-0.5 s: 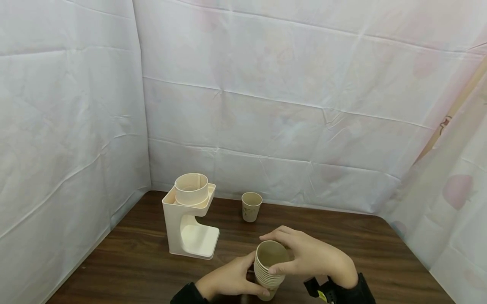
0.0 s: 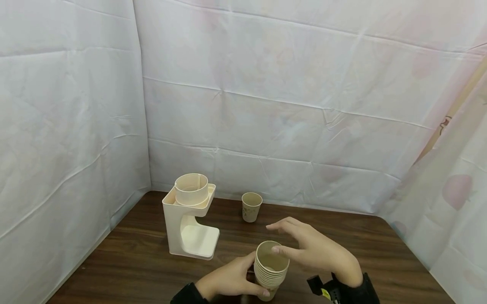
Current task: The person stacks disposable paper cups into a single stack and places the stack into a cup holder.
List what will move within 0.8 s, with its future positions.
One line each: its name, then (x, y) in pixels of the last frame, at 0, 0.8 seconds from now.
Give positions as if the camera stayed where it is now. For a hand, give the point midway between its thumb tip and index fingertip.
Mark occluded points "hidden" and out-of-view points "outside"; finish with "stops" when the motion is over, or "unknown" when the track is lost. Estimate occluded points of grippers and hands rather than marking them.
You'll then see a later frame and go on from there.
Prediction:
right hand: (271, 242) (265, 213)

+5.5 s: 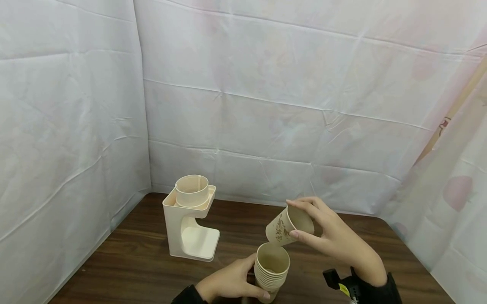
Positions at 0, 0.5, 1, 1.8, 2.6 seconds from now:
printed paper cup: (287, 226) (286, 240) (279, 251) (274, 259) (273, 257)
right hand: (290, 221) (285, 236) (272, 249) (265, 266) (275, 263)

